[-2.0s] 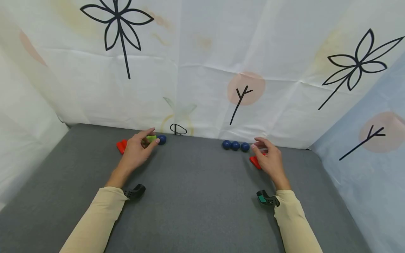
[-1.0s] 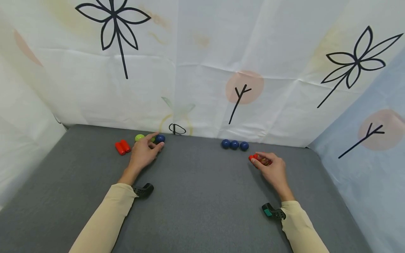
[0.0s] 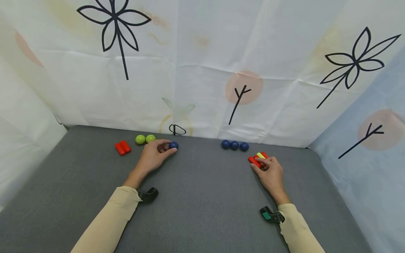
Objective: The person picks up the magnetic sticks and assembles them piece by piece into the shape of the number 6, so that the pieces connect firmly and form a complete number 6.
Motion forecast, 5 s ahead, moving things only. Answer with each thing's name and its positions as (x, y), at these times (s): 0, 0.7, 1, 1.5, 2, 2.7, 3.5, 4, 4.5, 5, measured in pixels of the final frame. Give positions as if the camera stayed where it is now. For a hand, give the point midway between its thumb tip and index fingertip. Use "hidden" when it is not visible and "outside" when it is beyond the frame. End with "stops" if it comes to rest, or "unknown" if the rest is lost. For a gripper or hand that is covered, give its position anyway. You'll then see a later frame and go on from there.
blue magnetic ball: (173, 146) (188, 154) (188, 154) stops
red magnetic stick: (254, 162) (254, 160) (247, 158) (215, 154) (204, 155) stops
left hand: (172, 147) (186, 155) stops
right hand: (254, 163) (253, 160) (245, 159) (213, 155) (201, 155) stops

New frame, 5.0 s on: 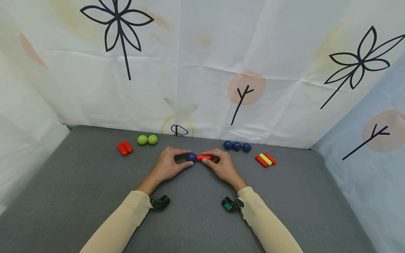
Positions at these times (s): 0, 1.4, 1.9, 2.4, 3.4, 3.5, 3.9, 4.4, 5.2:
blue magnetic ball: (246, 148) hidden (246, 147) (247, 147) (221, 151) (219, 152) (214, 156) stops
right hand: (201, 158) (242, 139) (246, 143) (247, 145) (220, 152) (217, 154) (212, 157) stops

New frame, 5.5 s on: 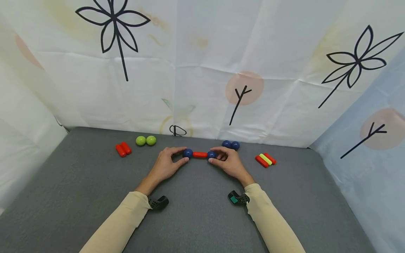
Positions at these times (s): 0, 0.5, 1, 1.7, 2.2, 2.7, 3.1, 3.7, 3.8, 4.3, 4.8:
red magnetic stick: (120, 150) (120, 150) (120, 150) (120, 150) (120, 150) (120, 150) (120, 148) (137, 141) (143, 142) (165, 151) (182, 160)
left hand: (187, 154) (186, 154) (169, 140) (117, 132) (118, 146) (119, 150) (118, 146) (136, 140) (141, 142) (164, 152) (181, 161)

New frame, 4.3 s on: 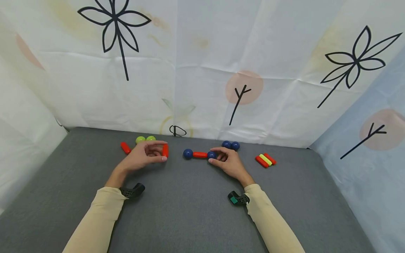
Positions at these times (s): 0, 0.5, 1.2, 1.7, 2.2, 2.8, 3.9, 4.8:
red magnetic stick: (165, 151) (182, 160) (186, 162) stops
left hand: (164, 152) (182, 161) (186, 163) (186, 162) (187, 164) (187, 165) (187, 164) (154, 138)

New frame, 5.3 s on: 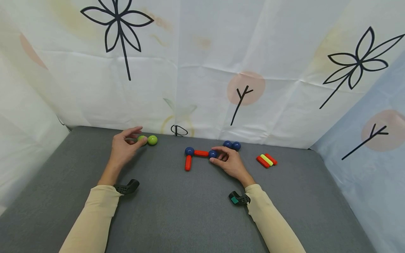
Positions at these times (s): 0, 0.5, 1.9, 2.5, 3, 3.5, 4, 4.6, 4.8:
green magnetic ball: (142, 140) (142, 140) (144, 140) (155, 140) (172, 156) (183, 171) (186, 173) stops
left hand: (142, 133) (141, 136) (142, 139) (154, 141) (171, 158) (184, 173) stops

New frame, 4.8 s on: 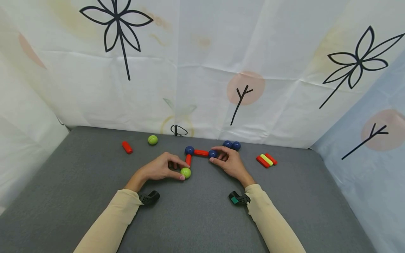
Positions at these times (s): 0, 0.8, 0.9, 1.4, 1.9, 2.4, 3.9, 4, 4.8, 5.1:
blue magnetic ball: hidden (213, 154) (213, 154) (213, 154) (213, 152) (213, 148) stops
red magnetic stick: (189, 161) (189, 161) (189, 161) (188, 160) (189, 158) (189, 154) stops
green magnetic ball: (186, 173) (186, 173) (186, 173) (186, 172) (187, 170) (187, 165) stops
left hand: (185, 174) (186, 175) (186, 174) (186, 174) (187, 172) (187, 167) stops

